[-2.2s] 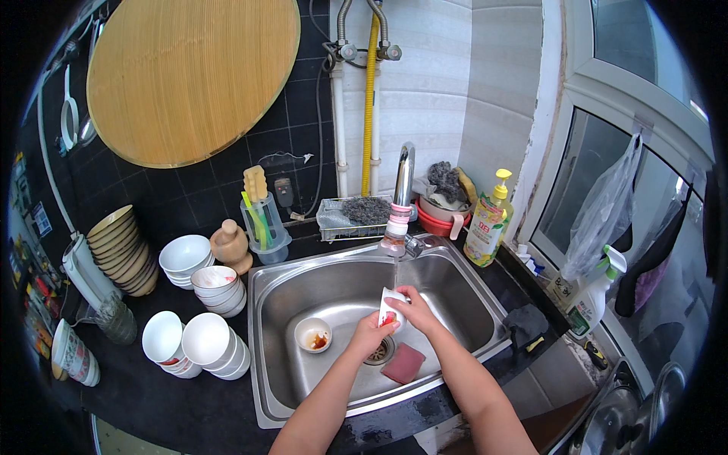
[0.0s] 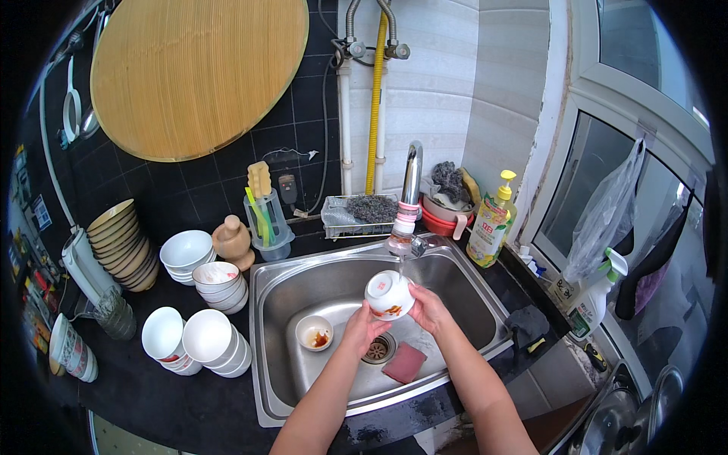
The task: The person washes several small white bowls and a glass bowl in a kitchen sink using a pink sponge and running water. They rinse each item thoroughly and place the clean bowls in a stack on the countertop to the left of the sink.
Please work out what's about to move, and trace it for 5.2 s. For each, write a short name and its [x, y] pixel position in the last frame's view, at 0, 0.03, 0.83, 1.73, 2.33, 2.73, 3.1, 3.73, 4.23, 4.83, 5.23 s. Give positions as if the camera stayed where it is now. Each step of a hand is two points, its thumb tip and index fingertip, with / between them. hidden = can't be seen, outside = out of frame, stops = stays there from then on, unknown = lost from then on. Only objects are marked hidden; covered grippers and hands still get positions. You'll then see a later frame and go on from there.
white bowl with red-orange pattern: [389, 295] [389, 295] [386, 307] [381, 304] [369, 297] [388, 318] [386, 309] [379, 304] [386, 309] stops
left hand: [365, 301]/[379, 302] [364, 301]/[379, 301] [377, 309]/[370, 306] [372, 307]/[360, 301] [364, 308]/[347, 294] [376, 317]/[364, 305] [381, 320]/[357, 301] [380, 320]/[359, 300] [379, 319]/[357, 301] [379, 316]/[371, 312] [370, 315]/[365, 303]
right hand: [412, 284]/[401, 280] [411, 284]/[400, 280] [391, 330]/[379, 312] [394, 338]/[380, 312] [384, 343]/[365, 318] [400, 314]/[407, 304] [391, 320]/[403, 314] [384, 319]/[393, 324] [390, 308]/[401, 312] [401, 309]/[400, 310] [400, 307]/[399, 291]

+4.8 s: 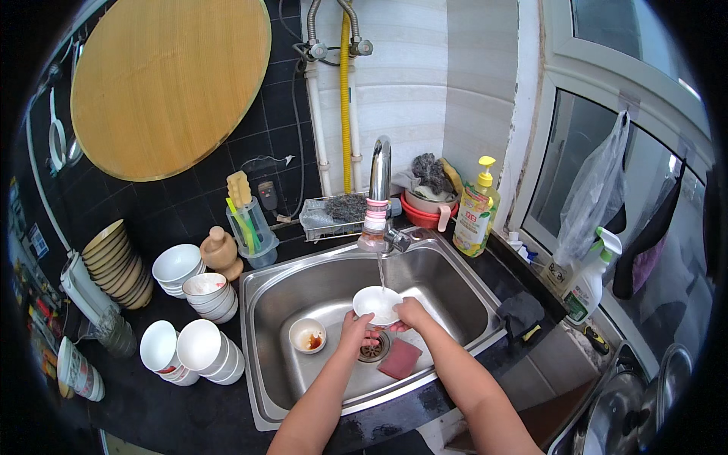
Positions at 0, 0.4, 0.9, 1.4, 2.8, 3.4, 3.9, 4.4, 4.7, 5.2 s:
white bowl with red-orange pattern: [377, 307] [372, 306] [391, 283] [374, 294] [369, 301] [373, 300] [385, 328] [371, 300] [383, 300] [377, 297]
left hand: [368, 314]/[361, 311] [359, 314]/[354, 302] [373, 310]/[360, 288] [369, 308]/[353, 293] [362, 317]/[348, 299] [372, 316]/[353, 298] [377, 334]/[376, 319] [364, 317]/[353, 299] [370, 326]/[376, 307] [374, 313]/[376, 310]
right hand: [390, 306]/[390, 307] [389, 304]/[387, 288] [408, 282]/[407, 267] [385, 298]/[386, 287] [372, 309]/[382, 313] [377, 306]/[387, 311] [366, 307]/[373, 297] [388, 302]/[391, 300] [405, 297]/[409, 292] [398, 279]/[395, 289]

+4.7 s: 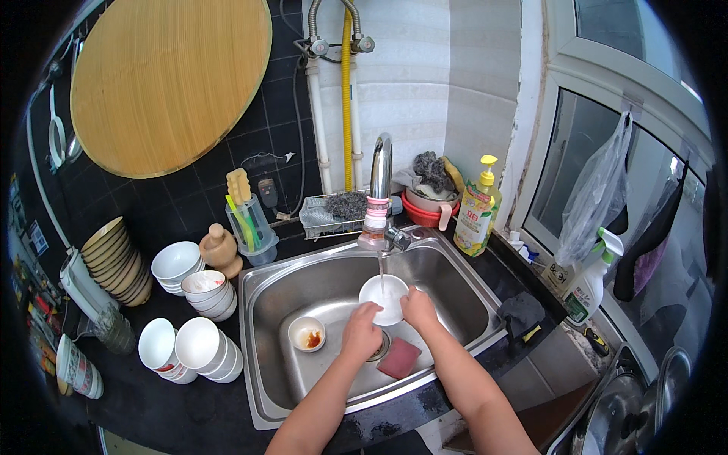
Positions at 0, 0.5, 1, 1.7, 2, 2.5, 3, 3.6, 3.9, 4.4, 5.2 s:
white bowl with red-orange pattern: [383, 299] [378, 296] [374, 291] [379, 294] [380, 304] [322, 305] [220, 271] [167, 330] [170, 335] [160, 340] [153, 339]
small plain white bowl: [306, 334] [306, 334] [306, 334] [306, 334] [306, 334] [306, 334] [306, 334] [306, 334] [309, 333] [318, 330] [378, 293]
left hand: [371, 325]/[377, 306] [374, 311]/[377, 309] [362, 302]/[371, 298] [382, 319]/[381, 317] [373, 312]/[374, 315] [302, 312]/[315, 313] [196, 305]/[201, 308] [160, 358]/[157, 358] [161, 362]/[157, 359] [136, 347]/[128, 332] [340, 325]/[342, 319]
right hand: [406, 296]/[410, 291] [399, 278]/[396, 288] [409, 276]/[405, 277] [408, 276]/[407, 277] [406, 276]/[405, 277] [388, 303]/[389, 296] [376, 308]/[375, 303] [338, 339]/[334, 329] [335, 347]/[328, 338] [332, 333]/[336, 329] [408, 283]/[405, 293]

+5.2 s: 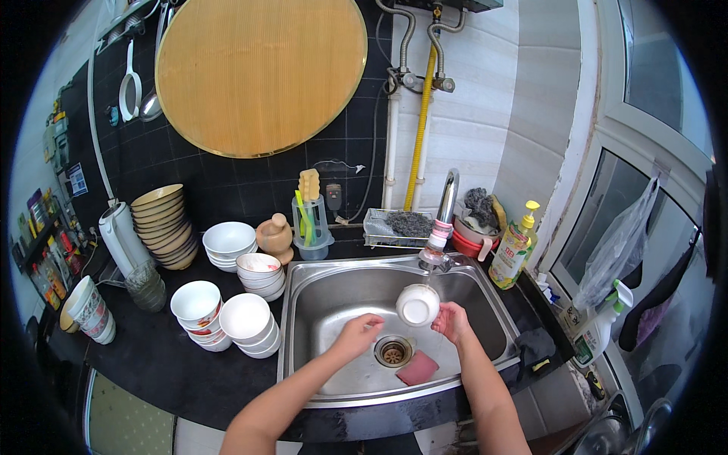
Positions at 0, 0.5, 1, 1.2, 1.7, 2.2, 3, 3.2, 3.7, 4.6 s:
small plain white bowl: [417, 305] [417, 311] [408, 310] [414, 323] [412, 317] [407, 311] [409, 321] [416, 331] [407, 320] [420, 311]
left hand: [380, 326]/[382, 321] [405, 305]/[409, 313] [400, 322]/[391, 303] [403, 327]/[398, 315] [403, 328]/[389, 311] [405, 325]/[391, 308] [399, 330]/[389, 317] [401, 336]/[400, 328] [392, 324]/[392, 314] [411, 330]/[412, 326]
right hand: [443, 302]/[439, 310] [430, 315]/[429, 318] [417, 324]/[427, 318] [421, 318]/[432, 315] [417, 318]/[423, 322] [410, 324]/[414, 331] [411, 326]/[420, 328] [413, 319]/[417, 313] [422, 323]/[420, 315] [428, 303]/[432, 313]

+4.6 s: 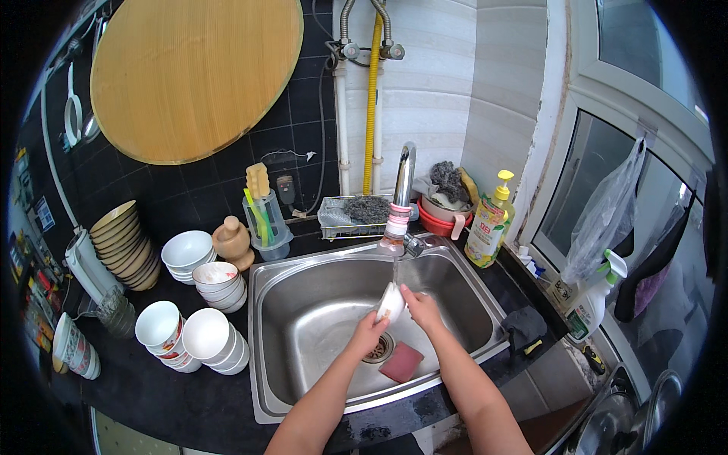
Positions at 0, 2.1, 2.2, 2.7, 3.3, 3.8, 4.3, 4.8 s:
small plain white bowl: [391, 304] [382, 293] [383, 295] [381, 305] [376, 300] [380, 307] [390, 316] [389, 310]
left hand: [386, 323]/[387, 319] [362, 304]/[379, 309] [364, 307]/[369, 311] [371, 313]/[370, 307] [369, 309]/[363, 301] [365, 314]/[363, 300] [378, 321]/[388, 331] [383, 313]/[369, 305]
right hand: [400, 293]/[406, 301] [399, 289]/[391, 283] [391, 300]/[386, 292] [386, 327]/[380, 312] [383, 335]/[374, 319] [395, 306]/[403, 293] [409, 305]/[415, 310] [401, 315]/[401, 319]

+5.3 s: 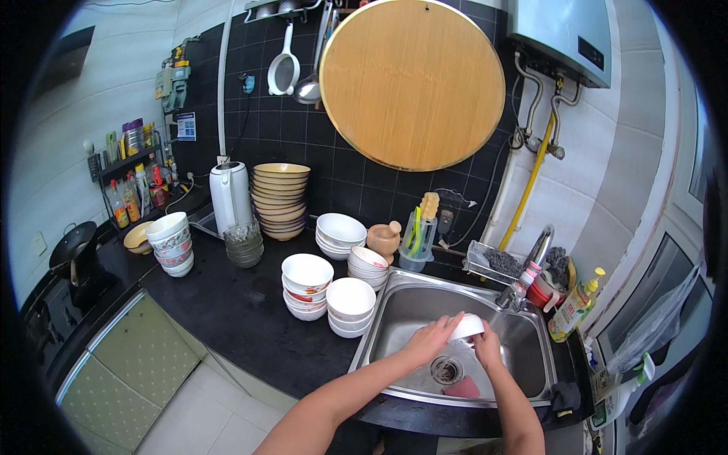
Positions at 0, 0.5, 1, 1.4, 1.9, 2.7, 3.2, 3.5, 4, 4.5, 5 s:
white bowl with red-orange pattern: [307, 274] [307, 274] [307, 274] [307, 274] [307, 274] [325, 245] stops
small plain white bowl: [466, 326] [459, 312] [373, 280] [361, 291] [358, 292] [345, 282] [333, 276] [303, 268] [288, 249] [295, 233] [298, 230]
stack of red-patterned white bowls: [307, 304] [307, 304] [307, 304] [307, 304] [307, 297] [313, 265] [314, 258] stops
stack of plain white bowls: [350, 307] [350, 307] [350, 307] [350, 307] [351, 318] [338, 307] [326, 301] [300, 292] [288, 272] [295, 255] [297, 253]
left hand: [446, 342]/[463, 315] [384, 329]/[392, 317] [299, 318]/[294, 314] [302, 303]/[287, 307] [299, 285]/[300, 292] [314, 256]/[324, 259] [300, 265]/[304, 279] [302, 313]/[281, 286] [290, 283]/[270, 260] [297, 266]/[276, 244] [259, 256]/[260, 270]
right hand: [476, 331]/[476, 324] [478, 313]/[482, 306] [389, 294]/[388, 296] [376, 294]/[377, 303] [371, 292]/[379, 302] [354, 290]/[359, 297] [343, 281]/[347, 287] [314, 276]/[323, 281] [322, 280]/[325, 287] [350, 295]/[352, 293] [358, 298]/[358, 295]

